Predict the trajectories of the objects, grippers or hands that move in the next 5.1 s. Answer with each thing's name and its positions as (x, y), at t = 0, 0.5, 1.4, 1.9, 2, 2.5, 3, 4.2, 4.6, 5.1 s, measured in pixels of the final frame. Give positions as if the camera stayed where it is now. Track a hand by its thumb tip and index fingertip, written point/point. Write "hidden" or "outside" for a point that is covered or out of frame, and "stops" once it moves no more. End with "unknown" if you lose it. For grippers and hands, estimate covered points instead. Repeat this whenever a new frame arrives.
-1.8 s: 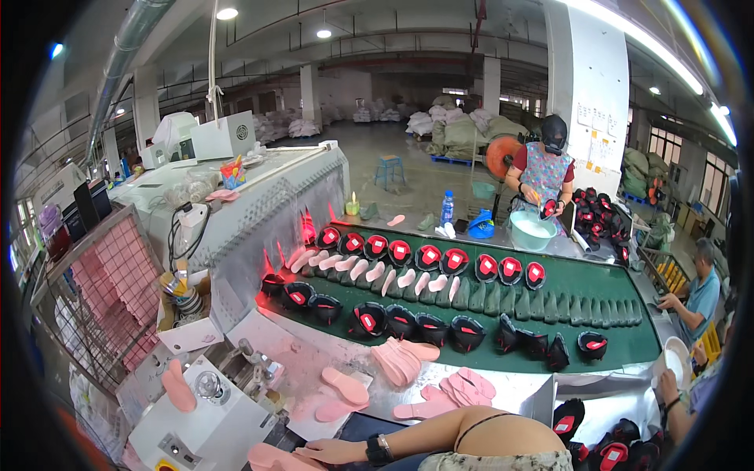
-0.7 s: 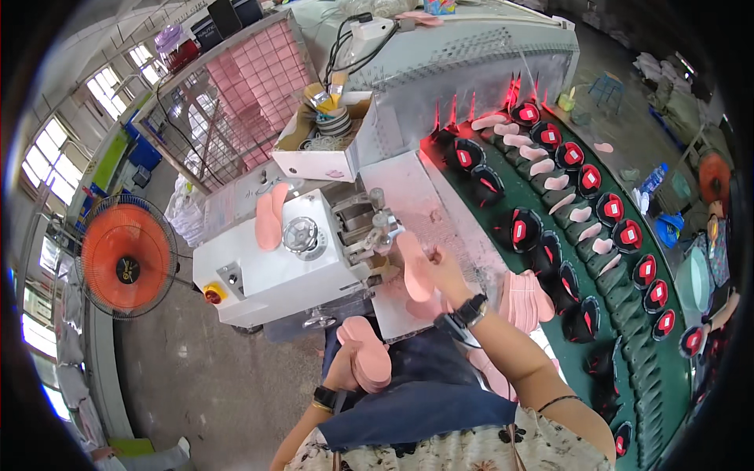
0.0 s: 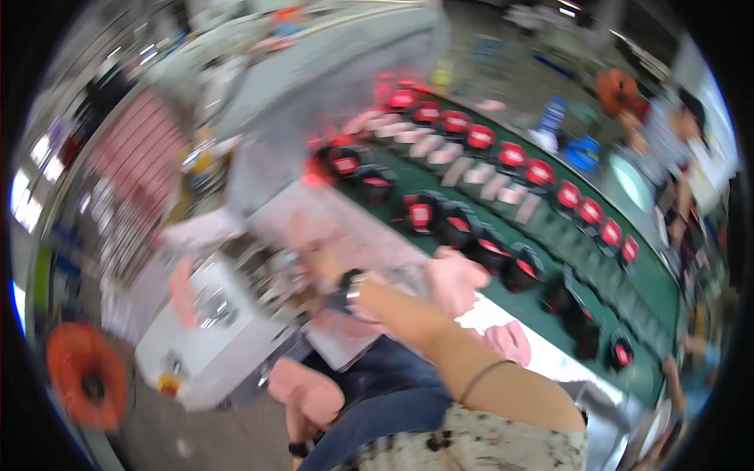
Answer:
stack of pink insoles: (306, 391) (317, 379) (320, 377) (322, 393) (324, 388) (309, 399) (325, 386) (325, 396) stops
pink insole: (302, 239) (535, 218) (541, 213) stops
pink insole: hidden hidden hidden (332, 283) (330, 271) (309, 234) (559, 233) (550, 225) stops
small bunch of pink insoles: (464, 267) (464, 267) (464, 267) (464, 267) (464, 267) (464, 267) (464, 267) (437, 246) (432, 246) (440, 227)
left hand: (302, 387)/(317, 384) (309, 370)/(330, 370) (317, 365)/(324, 356) (311, 388)/(325, 375) (312, 384)/(329, 373) (291, 390)/(314, 383) (317, 378)/(328, 369) (318, 389)/(323, 377) (312, 391)/(318, 381) (317, 390)/(323, 378)
right hand: (313, 256)/(316, 249) (522, 232)/(529, 228) (337, 350)/(341, 349) (348, 294)/(346, 277) (339, 282)/(338, 266) (316, 238)/(318, 242) (533, 240)/(542, 237) (437, 253)/(446, 238) (438, 259)/(443, 240) (439, 238)/(436, 233)

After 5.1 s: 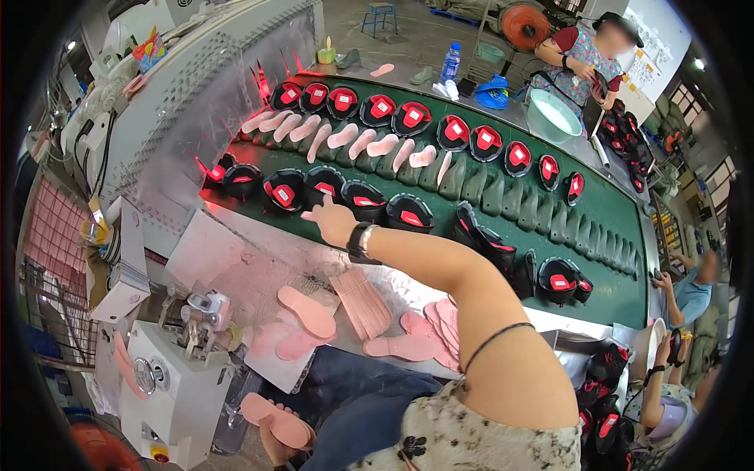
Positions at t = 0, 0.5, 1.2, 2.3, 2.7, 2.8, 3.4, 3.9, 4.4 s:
stack of pink insoles: (277, 420) (282, 393) (284, 401) (297, 419) (289, 419) (289, 417) (291, 399) (301, 411) (307, 409)
small bunch of pink insoles: (313, 215) (283, 386) hidden hidden hidden hidden hidden hidden hidden
pink insole: hidden hidden hidden (208, 275) (353, 192) (455, 173) (446, 171) stops
pink insole: hidden hidden hidden hidden hidden hidden hidden (256, 315) (224, 296)
left hand: (269, 416)/(272, 402) (273, 381)/(292, 364) (278, 399)/(280, 384) (290, 425)/(297, 415) (275, 418)/(291, 411) (276, 416)/(290, 407) (289, 397)/(294, 389) (293, 410)/(308, 395) (294, 409)/(306, 399)
right hand: (318, 226)/(314, 222) (278, 372)/(274, 347) (286, 393)/(279, 378) (224, 277)/(231, 272) (356, 199)/(360, 192) (443, 190)/(451, 183) (289, 390)/(293, 383) (259, 305)/(264, 297) (245, 284)/(244, 272)

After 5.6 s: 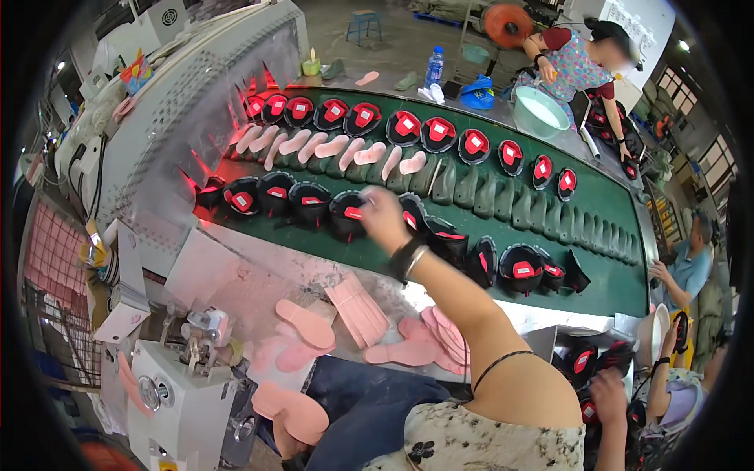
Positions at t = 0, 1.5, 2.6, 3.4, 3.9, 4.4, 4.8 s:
stack of pink insoles: (290, 412) (296, 422) (302, 421) (294, 429) (300, 412) (298, 427) (306, 433)
pink insole: hidden (359, 201) (452, 173) stops
pink insole: hidden hidden (242, 326) (250, 238) (473, 184) stops
pink insole: hidden hidden hidden hidden hidden (281, 371) (220, 305)
left hand: (278, 413)/(293, 403) (287, 423)/(292, 404) (293, 419)/(300, 402) (285, 429)/(301, 420) (293, 412)/(302, 402) (296, 421)/(296, 407) (303, 433)/(307, 415)
right hand: (368, 206)/(365, 198) (358, 207)/(351, 214) (250, 316)/(255, 295) (258, 247)/(260, 249) (462, 199)/(466, 189) (284, 355)/(289, 350) (259, 308)/(260, 295)

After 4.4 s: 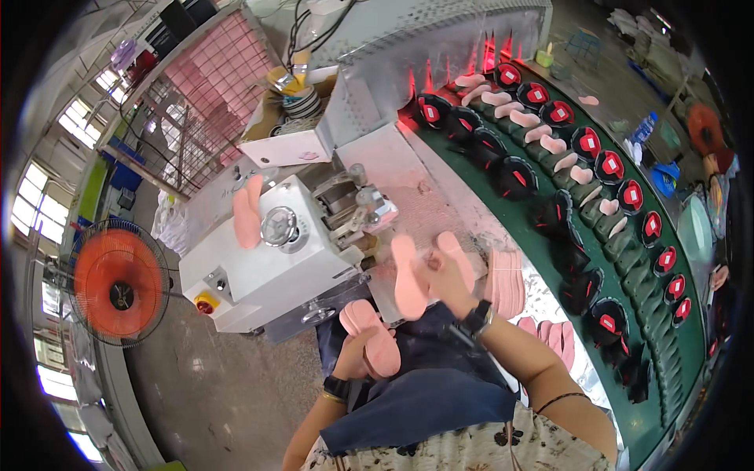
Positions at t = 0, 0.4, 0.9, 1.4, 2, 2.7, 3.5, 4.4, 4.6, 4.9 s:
stack of pink insoles: (370, 338) (370, 347) (359, 342) (379, 335) (381, 325) (363, 353) (385, 337) (367, 345) (361, 350) (365, 357)
pink insole: (408, 277) (387, 191) (426, 159) (632, 258) (623, 232) stops
pink insole: hidden hidden hidden hidden hidden (394, 227) (639, 263) (628, 252) stops
pink insole: hidden hidden hidden hidden hidden hidden hidden (392, 304) (395, 302) (393, 285)
left hand: (374, 331)/(381, 320) (369, 345)/(383, 332) (357, 340)/(373, 338) (374, 324)/(390, 325) (379, 310)/(390, 308) (362, 348)/(371, 340) (378, 327)/(395, 334) (369, 335)/(377, 327) (363, 338)/(371, 331) (357, 345)/(374, 338)
right hand: (412, 267)/(417, 266) (417, 215)/(422, 205) (413, 176)/(419, 177) (621, 266)/(627, 261) (409, 308)/(412, 308) (411, 219)/(416, 208) (620, 270)/(625, 267) (396, 306)/(396, 284) (413, 313)/(404, 294) (417, 294)/(410, 282)

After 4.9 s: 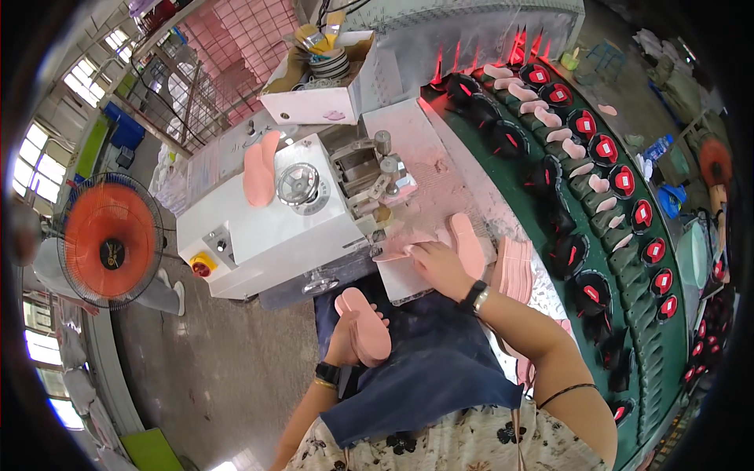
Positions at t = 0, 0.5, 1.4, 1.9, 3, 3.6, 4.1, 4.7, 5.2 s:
stack of pink insoles: (364, 326) (364, 326) (362, 321) (379, 317) (368, 327) (381, 313) (373, 310) (367, 325) (368, 331)
pink insole: (396, 252) (410, 195) (607, 232) (636, 244) stops
pink insole: hidden hidden hidden hidden (409, 198) (612, 225) (639, 262) stops
pink insole: hidden hidden hidden hidden hidden hidden hidden (453, 267) (447, 190)
left hand: (357, 313)/(373, 307) (357, 310)/(376, 306) (354, 306)/(371, 312) (375, 307)/(386, 308) (364, 313)/(384, 313) (379, 310)/(389, 311) (368, 301)/(384, 314) (367, 311)/(379, 309) (356, 313)/(380, 313)
right hand: (420, 262)/(413, 249) (419, 198)/(427, 181) (585, 229)/(583, 228) (549, 236)/(553, 229) (430, 184)/(435, 181) (589, 228)/(592, 227) (612, 265)/(618, 261) (435, 252)/(440, 243) (442, 191)/(457, 176)

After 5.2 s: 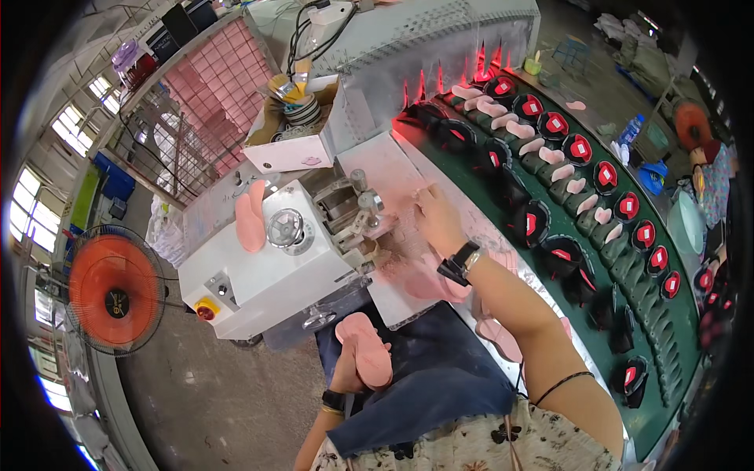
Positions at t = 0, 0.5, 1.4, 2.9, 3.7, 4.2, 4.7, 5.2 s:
stack of pink insoles: (365, 350) (368, 340) (396, 329) (369, 347) (395, 345) (374, 360) (366, 352) (370, 345)
pink insole: (401, 203) (458, 156) (620, 241) stops
pink insole: hidden hidden (472, 258) (559, 201) (627, 257) stops
pink insole: hidden hidden hidden hidden (391, 316) (401, 227) (398, 192) (617, 256)
left hand: (351, 334)/(375, 332) (354, 332)/(373, 336) (397, 326)/(401, 321) (362, 333)/(383, 339) (395, 332)/(401, 328) (363, 341)/(387, 344) (359, 345)/(373, 343) (359, 333)/(374, 333)
right hand: (410, 209)/(421, 193) (446, 166)/(441, 173) (478, 277)/(474, 277) (554, 222)/(554, 223) (430, 320)/(430, 316) (407, 225)/(416, 218) (400, 219)/(407, 208) (599, 257)/(603, 258)

